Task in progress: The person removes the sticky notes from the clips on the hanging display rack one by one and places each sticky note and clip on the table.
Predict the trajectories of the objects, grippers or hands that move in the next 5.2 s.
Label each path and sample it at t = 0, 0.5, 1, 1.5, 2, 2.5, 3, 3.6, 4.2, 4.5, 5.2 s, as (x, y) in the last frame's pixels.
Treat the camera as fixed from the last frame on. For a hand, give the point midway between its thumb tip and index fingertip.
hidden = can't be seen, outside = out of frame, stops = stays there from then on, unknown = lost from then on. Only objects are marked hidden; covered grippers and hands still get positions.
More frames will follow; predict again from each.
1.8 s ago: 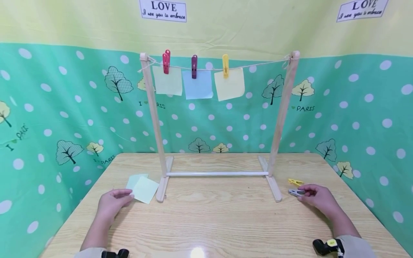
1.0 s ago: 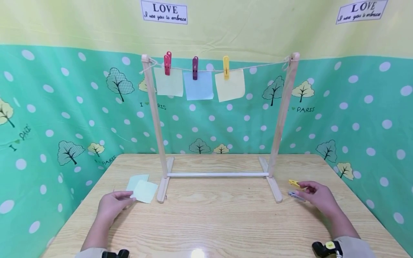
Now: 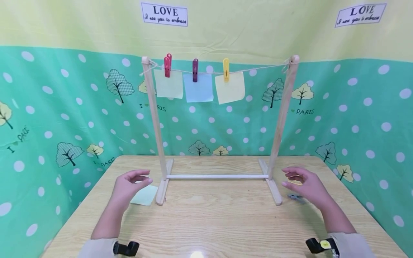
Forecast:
left hand: (146, 176) (157, 166) (168, 156) (179, 147) (191, 139) (202, 131) (213, 125) (221, 117) (227, 109) (225, 104) (223, 99)
right hand: (283, 178) (278, 168) (276, 156) (271, 145) (266, 132) (261, 118) (257, 99) (246, 80) (229, 63) (225, 57) (225, 63)

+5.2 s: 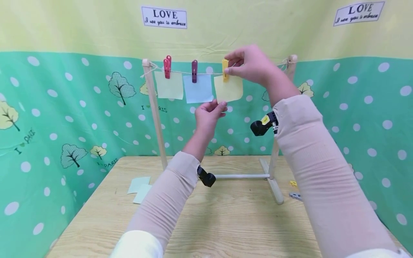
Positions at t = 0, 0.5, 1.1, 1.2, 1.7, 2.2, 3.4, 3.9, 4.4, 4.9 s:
yellow sticky note: (228, 88) (228, 90) (229, 93) (230, 95) (230, 97) (227, 98) (222, 107) (214, 111) (203, 116) (195, 123)
yellow clothespin: (225, 70) (225, 73) (229, 74) (229, 72) (236, 62) (239, 70) (248, 88) (254, 102) (260, 112) (267, 122)
left hand: (222, 99) (220, 100) (221, 104) (221, 105) (221, 107) (218, 109) (211, 117) (203, 121) (192, 127) (184, 133)
right hand: (223, 64) (224, 67) (230, 67) (231, 65) (239, 56) (243, 66) (248, 85) (258, 100) (263, 112) (272, 122)

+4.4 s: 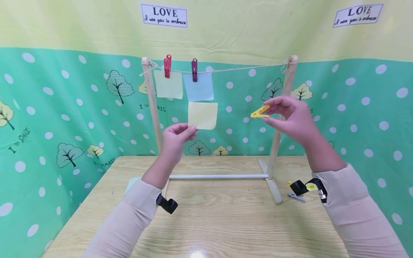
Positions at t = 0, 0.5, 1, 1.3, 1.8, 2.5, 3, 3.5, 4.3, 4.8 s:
yellow sticky note: (203, 115) (195, 122) (185, 129) (178, 134) (165, 145) (154, 159) (147, 166) (138, 172) (128, 184) (123, 187)
yellow clothespin: (260, 113) (267, 122) (272, 134) (275, 140) (283, 151) (291, 162) (296, 170) (301, 176) (296, 189) (292, 196)
left hand: (192, 127) (184, 133) (174, 141) (167, 146) (154, 157) (141, 171) (135, 177) (123, 181) (110, 191) (106, 196)
right hand: (263, 113) (272, 123) (277, 135) (281, 141) (290, 153) (298, 164) (303, 173) (306, 180) (300, 192) (296, 200)

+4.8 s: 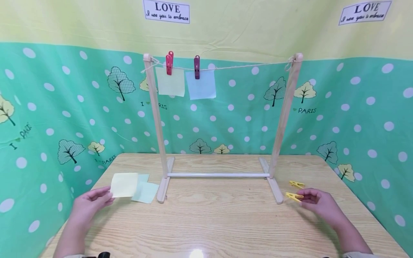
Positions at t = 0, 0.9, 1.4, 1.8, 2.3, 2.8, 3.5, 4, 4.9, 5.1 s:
yellow sticky note: (124, 185) (122, 197) (120, 200) stops
yellow clothespin: (294, 196) (297, 205) stops
left hand: (107, 193) (105, 201) (104, 199) (109, 192) (118, 183) (125, 174) (142, 155) (161, 145) (178, 124) (181, 122)
right hand: (298, 200) (299, 206) (300, 202) (298, 194) (295, 185) (290, 174) (279, 156) (277, 145) (265, 121) (263, 116)

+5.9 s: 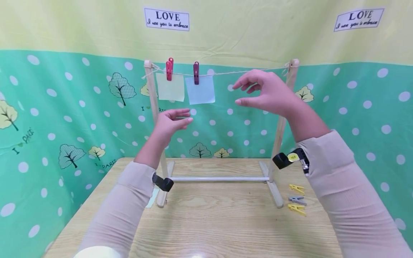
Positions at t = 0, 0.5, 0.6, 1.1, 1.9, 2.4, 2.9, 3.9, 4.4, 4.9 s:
blue sticky note: (201, 90) (201, 90) (201, 90) (201, 90) (200, 92) (199, 93) (201, 95) (200, 104) (198, 109) (198, 116)
purple clothespin: (196, 73) (196, 73) (196, 73) (196, 73) (197, 74) (198, 77) (201, 77) (211, 82) (219, 96) (229, 109)
left hand: (188, 114) (191, 109) (192, 108) (191, 104) (191, 105) (189, 105) (190, 107) (188, 114) (185, 118) (183, 125)
right hand: (234, 94) (215, 78) (211, 75) (197, 69) (191, 69) (193, 74) (197, 71) (210, 78) (219, 95) (229, 109)

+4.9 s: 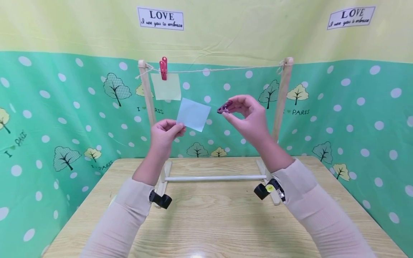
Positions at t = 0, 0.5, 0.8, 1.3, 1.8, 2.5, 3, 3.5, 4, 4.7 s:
blue sticky note: (193, 115) (191, 122) (190, 130) (184, 141) (177, 152) (165, 167) (153, 172) (136, 175) (120, 180) (107, 185)
purple clothespin: (225, 108) (233, 121) (237, 128) (246, 139) (257, 149) (268, 162) (288, 167) (299, 173) (308, 176) (312, 186)
left hand: (179, 124) (176, 132) (173, 138) (166, 146) (158, 157) (147, 174) (134, 180) (117, 182) (100, 188) (90, 194)
right hand: (224, 107) (234, 121) (239, 128) (249, 141) (259, 152) (273, 163) (293, 168) (304, 176) (313, 179) (316, 189)

